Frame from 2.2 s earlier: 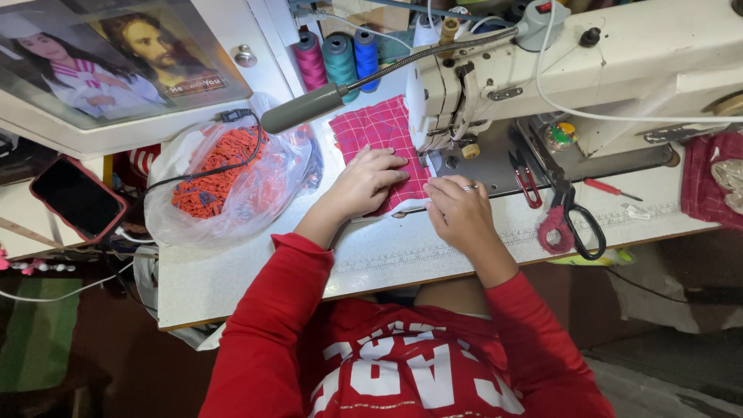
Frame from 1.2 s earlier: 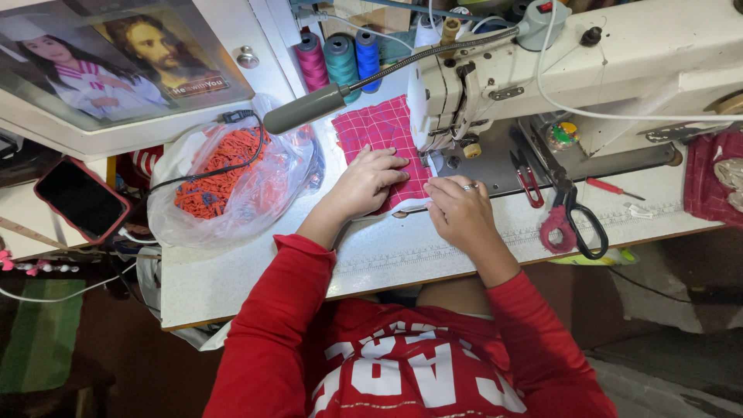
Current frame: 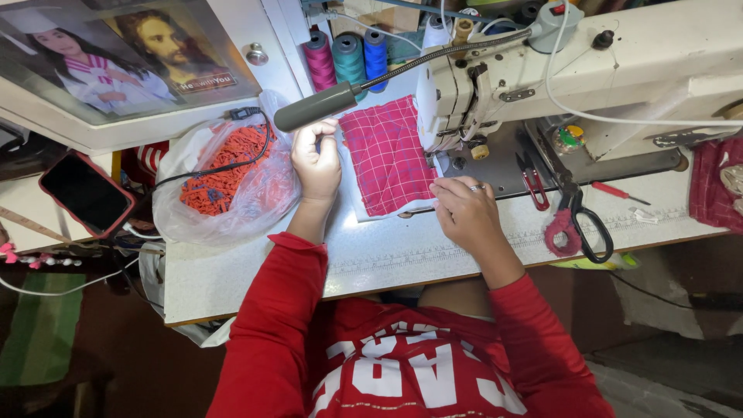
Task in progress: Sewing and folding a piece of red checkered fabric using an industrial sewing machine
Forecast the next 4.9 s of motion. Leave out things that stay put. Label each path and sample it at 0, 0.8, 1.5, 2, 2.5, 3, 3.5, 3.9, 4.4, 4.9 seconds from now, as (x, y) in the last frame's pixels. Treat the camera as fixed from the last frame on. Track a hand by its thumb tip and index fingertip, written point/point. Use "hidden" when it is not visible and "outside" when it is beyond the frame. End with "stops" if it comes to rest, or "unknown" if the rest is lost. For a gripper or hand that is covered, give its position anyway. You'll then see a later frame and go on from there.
red checkered fabric square: (389, 156) (390, 156) (390, 155) (390, 156) (390, 156) (390, 157) (389, 153) (387, 149) (384, 138) (382, 137)
left hand: (328, 135)/(334, 134) (323, 134)/(332, 133) (391, 171)/(405, 166) (364, 155)/(377, 149) (349, 147)/(362, 145) (348, 145)/(360, 144) (404, 192)/(418, 182) (404, 192)/(420, 182) (401, 182)/(417, 170) (402, 179)/(417, 166)
right hand: (437, 203)/(433, 195) (440, 199)/(436, 188) (440, 200)/(435, 188) (440, 200)/(436, 188) (439, 200)/(435, 187) (438, 200)/(435, 188) (439, 200)/(435, 188) (443, 199)/(435, 187) stops

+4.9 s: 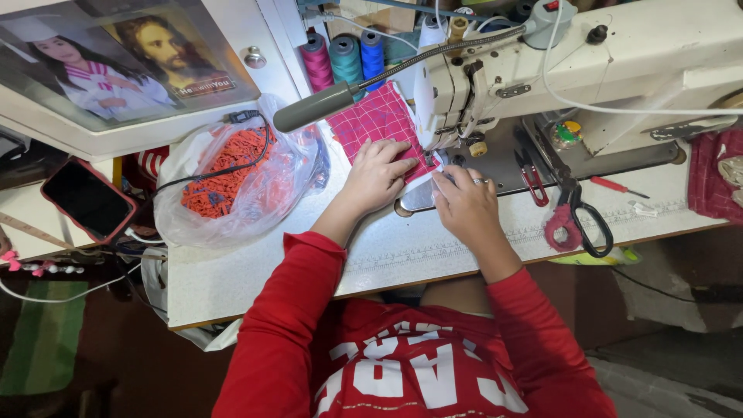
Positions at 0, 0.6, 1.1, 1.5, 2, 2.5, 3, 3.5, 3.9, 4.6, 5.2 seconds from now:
red checkered fabric square: (380, 135) (379, 135) (375, 136) (374, 144) (379, 149) (404, 218) (398, 215) (411, 226) (425, 228) (444, 225) (445, 221)
left hand: (401, 177)/(415, 163) (401, 176)/(414, 162) (402, 175)/(413, 160) (374, 150)/(378, 133) (366, 170)/(376, 153) (396, 226)/(399, 224) (398, 201)/(409, 187) (419, 208)/(422, 196) (424, 214)/(433, 193) (421, 220)/(433, 197) (419, 220)/(425, 196)
right hand: (438, 193)/(434, 177) (437, 194)/(433, 178) (436, 193)/(433, 178) (436, 192)/(433, 177) (438, 190)/(436, 175) (447, 183)/(451, 174) (437, 176)/(441, 173) (440, 184)/(452, 184) (456, 175)/(465, 177) (453, 217)/(454, 195) (441, 251)/(445, 224)

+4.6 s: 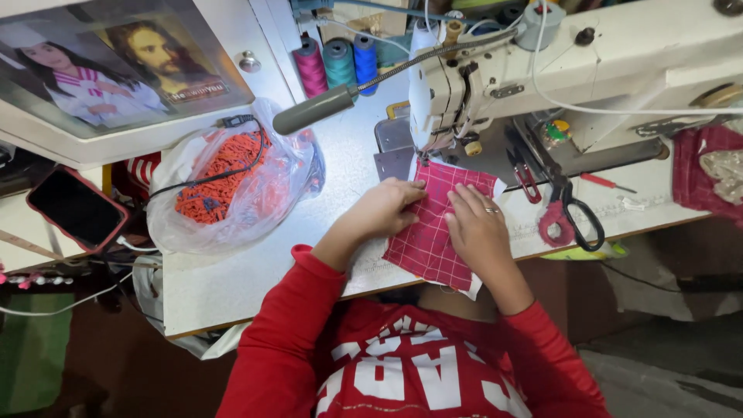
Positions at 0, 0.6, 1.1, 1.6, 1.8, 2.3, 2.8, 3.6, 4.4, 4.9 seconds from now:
red checkered fabric square: (440, 224) (441, 220) (442, 218) (441, 205) (439, 202) (445, 202) (442, 197) (434, 182) (420, 172) (417, 165)
left hand: (418, 220)/(429, 196) (415, 219)/(421, 196) (421, 223)/(422, 194) (418, 204)/(418, 175) (417, 200)/(418, 172) (420, 213)/(422, 176) (436, 234)/(428, 184) (428, 213)/(417, 162) (428, 217)/(431, 194) (423, 207)/(427, 188)
right hand: (449, 216)/(449, 194) (439, 249)/(442, 222) (454, 265)/(452, 244) (455, 247)/(453, 226) (454, 246)/(450, 224) (462, 266)/(457, 254) (458, 269)/(452, 257) (449, 253)/(446, 237) (450, 246)/(445, 230) (447, 236)/(443, 220)

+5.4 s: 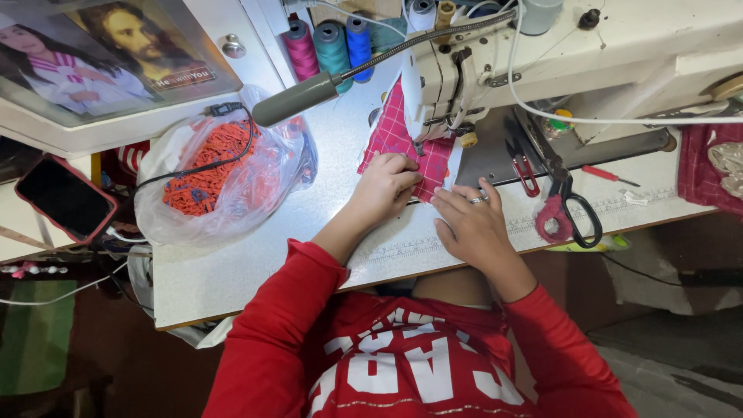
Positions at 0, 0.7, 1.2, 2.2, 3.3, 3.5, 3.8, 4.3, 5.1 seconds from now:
red checkered fabric square: (409, 143) (398, 123) (394, 115) (389, 102) (390, 92) (389, 92) (405, 104) (489, 168) (471, 190)
left hand: (413, 187)/(419, 181) (405, 160)/(411, 164) (408, 160)/(407, 148) (404, 154)/(400, 136) (428, 184)/(425, 159) (429, 184)/(428, 156) (424, 180)/(420, 166) (411, 173)/(410, 156) (414, 168)/(415, 158)
right hand: (437, 220)/(435, 203) (428, 197)/(425, 177) (425, 186)/(423, 167) (425, 185)/(425, 165) (472, 106)/(474, 88) (480, 109)/(481, 94) (496, 114)/(495, 104) (483, 232)/(475, 213) (454, 246)/(444, 243)

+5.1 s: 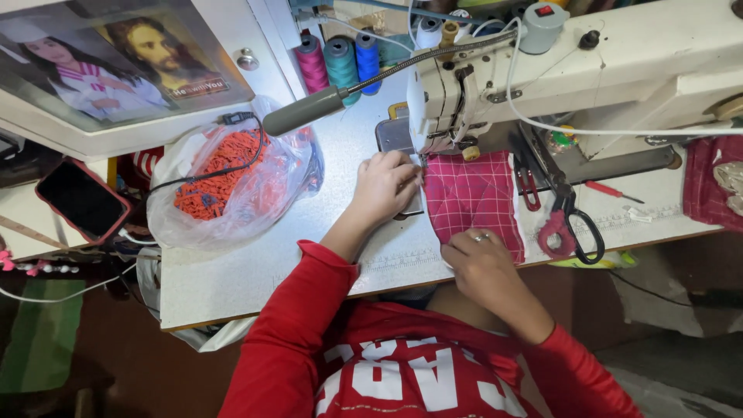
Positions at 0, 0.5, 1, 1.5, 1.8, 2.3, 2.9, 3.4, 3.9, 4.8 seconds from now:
red checkered fabric square: (472, 206) (473, 205) (467, 203) (471, 208) (471, 207) (471, 207) (471, 208) (470, 207) (470, 205) (466, 190)
left hand: (417, 183)/(418, 173) (418, 193)/(420, 178) (420, 188)/(416, 185) (404, 195)/(409, 188) (414, 205)/(421, 197) (414, 206)/(425, 190) (413, 212)/(426, 195) (412, 210)/(423, 196) (413, 214)/(425, 193) (411, 199)/(417, 181)
right hand: (455, 261)/(446, 258) (461, 261)/(452, 260) (449, 251)/(445, 248) (449, 267)/(449, 260) (448, 273)/(446, 264) (445, 272)/(443, 259) (445, 271)/(442, 257) (445, 270)/(442, 257) (444, 271)/(440, 254) (442, 249)/(438, 235)

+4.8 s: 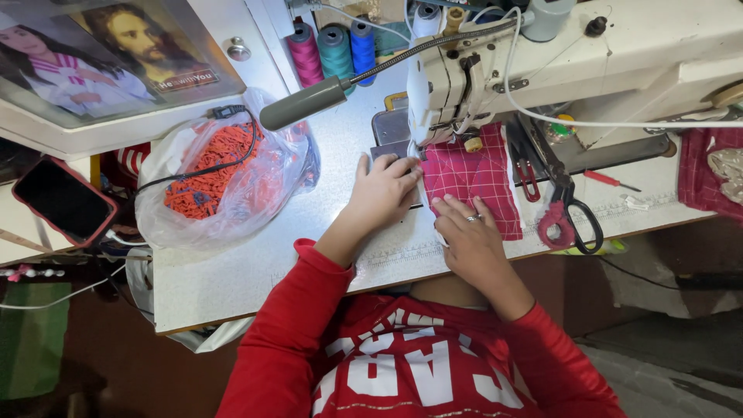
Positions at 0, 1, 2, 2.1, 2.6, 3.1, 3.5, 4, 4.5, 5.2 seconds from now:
red checkered fabric square: (469, 183) (472, 175) (468, 163) (468, 163) (468, 168) (468, 167) (467, 166) (458, 169) (456, 174) (458, 176)
left hand: (413, 194)/(419, 175) (413, 204)/(421, 185) (413, 192)/(417, 183) (413, 192)/(417, 184) (415, 203)/(427, 185) (419, 208)/(425, 189) (418, 202)/(424, 185) (415, 192)/(412, 179) (417, 189)/(423, 179) (410, 202)/(421, 184)
right hand: (445, 244)/(441, 230) (455, 236)/(441, 219) (446, 229)/(435, 210) (450, 235)/(438, 216) (450, 241)/(438, 222) (448, 240)/(436, 222) (443, 238)/(434, 219) (451, 234)/(436, 217) (446, 248)/(443, 225) (452, 242)/(448, 223)

